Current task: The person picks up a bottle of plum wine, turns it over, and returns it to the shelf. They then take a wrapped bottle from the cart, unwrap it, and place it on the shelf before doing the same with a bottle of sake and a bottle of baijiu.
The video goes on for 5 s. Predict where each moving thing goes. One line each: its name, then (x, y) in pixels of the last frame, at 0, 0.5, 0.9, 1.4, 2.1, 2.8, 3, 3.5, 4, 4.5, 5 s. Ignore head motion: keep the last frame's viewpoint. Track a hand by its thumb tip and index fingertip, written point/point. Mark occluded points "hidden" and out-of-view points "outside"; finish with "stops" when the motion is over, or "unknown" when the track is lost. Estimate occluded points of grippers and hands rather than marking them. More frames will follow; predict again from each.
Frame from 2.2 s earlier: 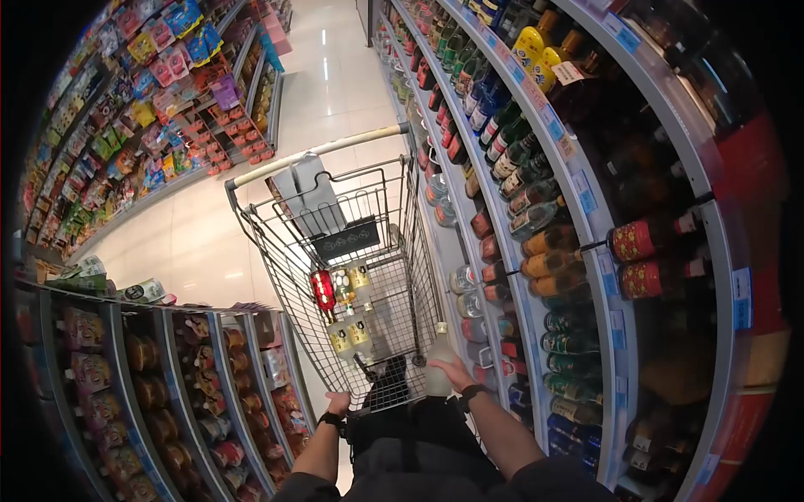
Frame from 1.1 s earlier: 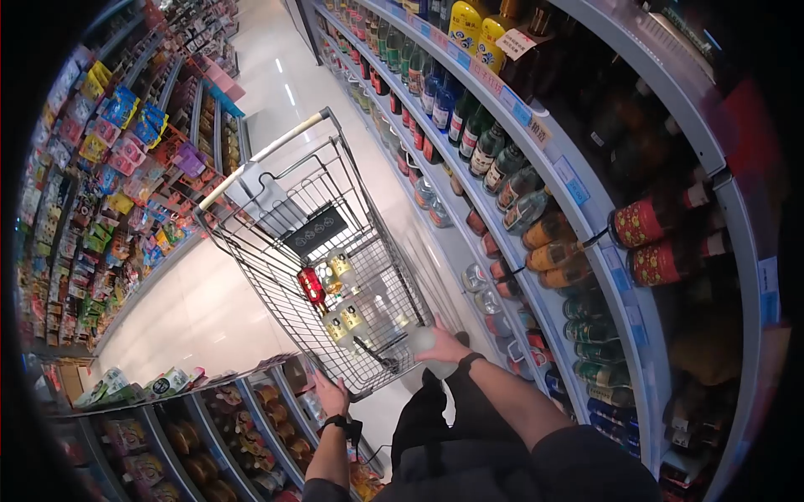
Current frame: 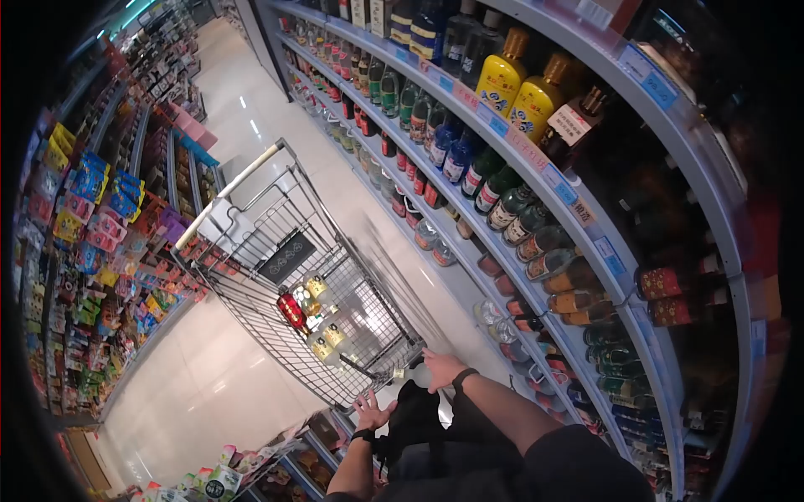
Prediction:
frosted bottle with yellow label: (421, 374) (553, 375) (636, 439) (654, 444) (675, 428) (685, 428) (682, 426) (677, 434) (675, 424) (684, 423) (678, 418)
right hand: (433, 390)/(430, 366) (541, 407)/(549, 368) (626, 451)/(661, 405) (659, 455)/(638, 441) (663, 461)/(668, 438) (667, 466)/(662, 433) (660, 464)/(671, 434) (671, 464)/(654, 432) (671, 452)/(662, 433) (667, 460)/(666, 434) (662, 458)/(659, 427)

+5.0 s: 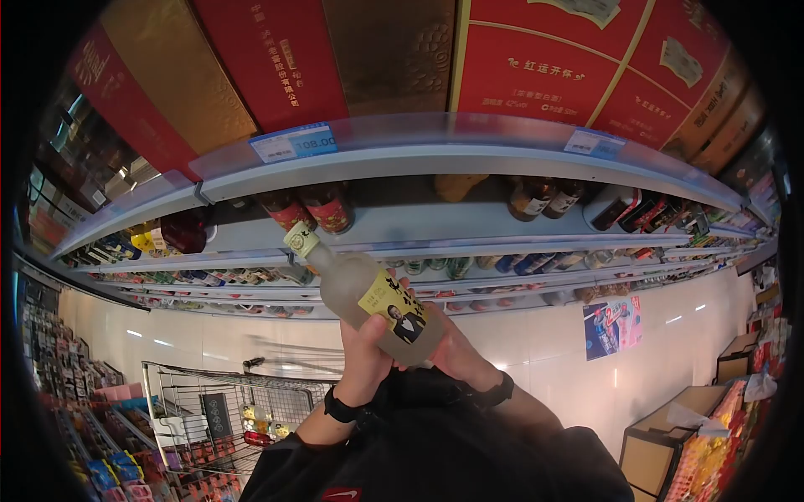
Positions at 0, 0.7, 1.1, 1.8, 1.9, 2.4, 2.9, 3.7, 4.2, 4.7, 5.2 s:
frosted bottle with yellow label: (373, 302) (390, 295) (406, 316) (412, 354) (418, 358) (422, 354) (415, 345) (409, 347) (402, 293) (404, 226) (383, 196)
left hand: (376, 313)/(375, 268) (416, 316)/(397, 279) (422, 348)/(407, 283) (418, 404)/(429, 323) (418, 409)/(437, 334) (372, 351)/(439, 334) (385, 310)/(429, 327) (406, 361)/(423, 332) (420, 331)/(406, 265) (409, 255)/(385, 205) (392, 221)/(376, 193)
right hand: (427, 346)/(413, 309) (413, 363)/(430, 314) (429, 321)/(435, 261) (411, 372)/(393, 329) (410, 341)/(392, 298) (422, 284)/(402, 304) (422, 296)/(398, 312) (425, 285)/(397, 292) (410, 346)/(420, 273) (404, 248)/(417, 197) (384, 223)/(398, 183)

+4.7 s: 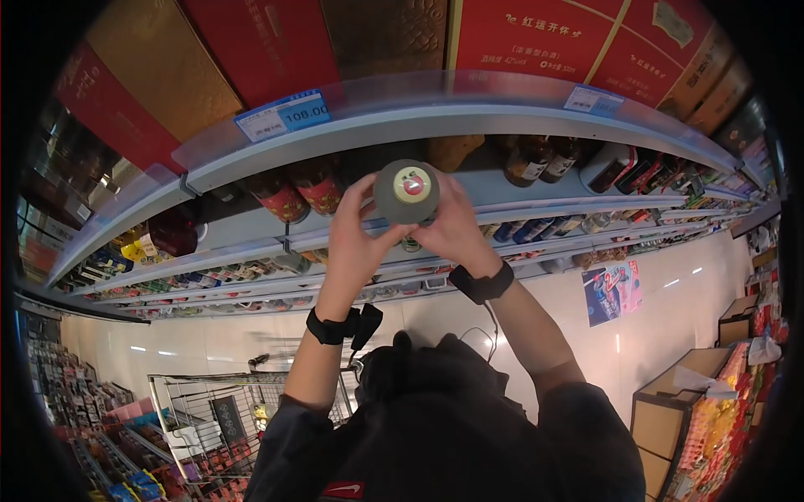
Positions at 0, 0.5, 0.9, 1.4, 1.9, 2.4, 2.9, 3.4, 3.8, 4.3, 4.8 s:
frosted bottle with yellow label: (407, 195) (379, 170) (367, 164) (365, 165) (364, 164) (357, 155) stops
left hand: (412, 227)/(382, 176) (389, 195)/(369, 169) (382, 190)/(358, 160) (374, 186)/(357, 161) (375, 187)/(365, 173) (372, 202)/(359, 177) (378, 331)/(350, 306) (328, 459)/(312, 448) (303, 493)/(299, 484) (270, 471)/(275, 469) (297, 435)/(308, 434)
right hand: (405, 221)/(415, 166) (381, 198)/(391, 156) (361, 180)/(375, 143) (354, 161)/(358, 140) (374, 162)/(380, 152) (403, 184)/(397, 168) (397, 304)/(382, 295) (322, 449)/(315, 445) (309, 479)/(308, 476) (254, 456)/(259, 456) (276, 428)/(281, 426)

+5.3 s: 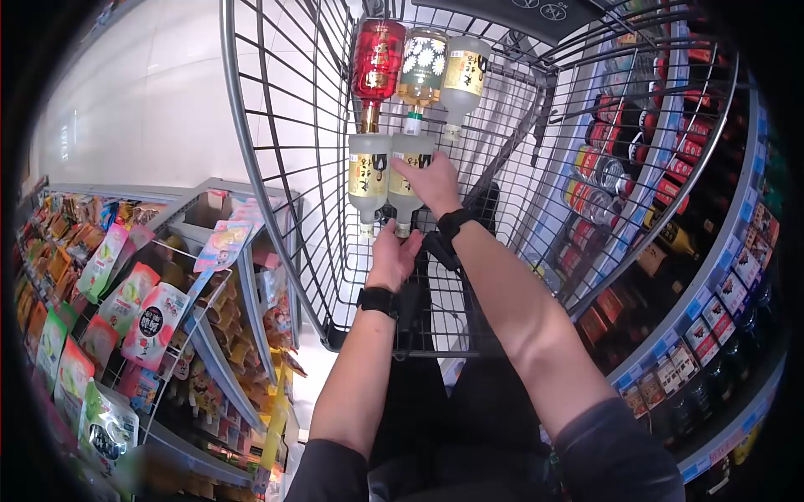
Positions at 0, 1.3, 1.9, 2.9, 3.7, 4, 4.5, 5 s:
frosted bottle with yellow label: (410, 176) outside outside outside stops
left hand: (393, 220)/(399, 222) outside outside outside outside outside outside outside
right hand: (395, 163)/(418, 163) outside outside outside outside outside outside outside

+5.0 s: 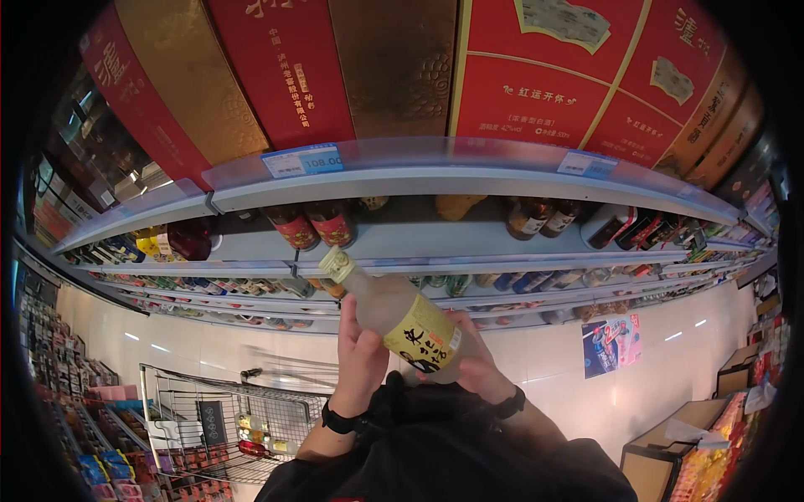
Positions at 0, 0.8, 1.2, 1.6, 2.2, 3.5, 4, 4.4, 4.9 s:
frosted bottle with yellow label: (402, 324) (406, 334) (388, 327) (391, 324) (382, 323) (384, 326) (410, 343) (410, 360) (410, 352)
left hand: (370, 333)/(371, 278) (365, 341)/(381, 267) (356, 314)/(374, 287) (374, 330)/(369, 271) (346, 312)/(362, 277) (332, 292)/(387, 274) (390, 363)/(418, 310) (397, 391)/(427, 328) (402, 316)/(432, 303)
right hand: (461, 362)/(439, 320) (476, 336)/(420, 337) (448, 351)/(420, 323) (450, 328)/(401, 337) (437, 338)/(406, 331) (408, 392)/(421, 326) (404, 386)/(409, 313) (406, 389)/(397, 325) (419, 410)/(411, 340)

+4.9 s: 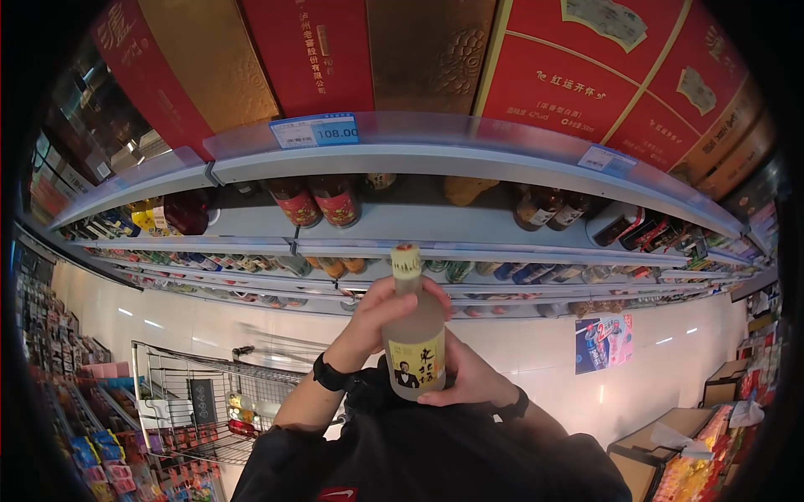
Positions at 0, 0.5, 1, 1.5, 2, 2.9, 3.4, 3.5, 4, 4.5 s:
frosted bottle with yellow label: (415, 339) (420, 315) (420, 311) (397, 318) (386, 316) (404, 204) (410, 206) stops
left hand: (411, 302)/(441, 289) (389, 251)/(424, 262) (380, 270)/(433, 280) (355, 269)/(401, 273) (359, 340)/(359, 269) (407, 229)/(391, 188) (414, 210)/(402, 183) (415, 213)/(403, 186) (408, 210)/(404, 198) (416, 201)/(411, 196)
right hand: (420, 399)/(415, 326) (424, 380)/(442, 298) (422, 367)/(434, 280) (422, 337)/(426, 294) (376, 372)/(375, 314) (402, 230)/(425, 186) (408, 222)/(432, 183) (407, 230)/(438, 184) (408, 237)/(432, 187) (407, 222)/(417, 190)

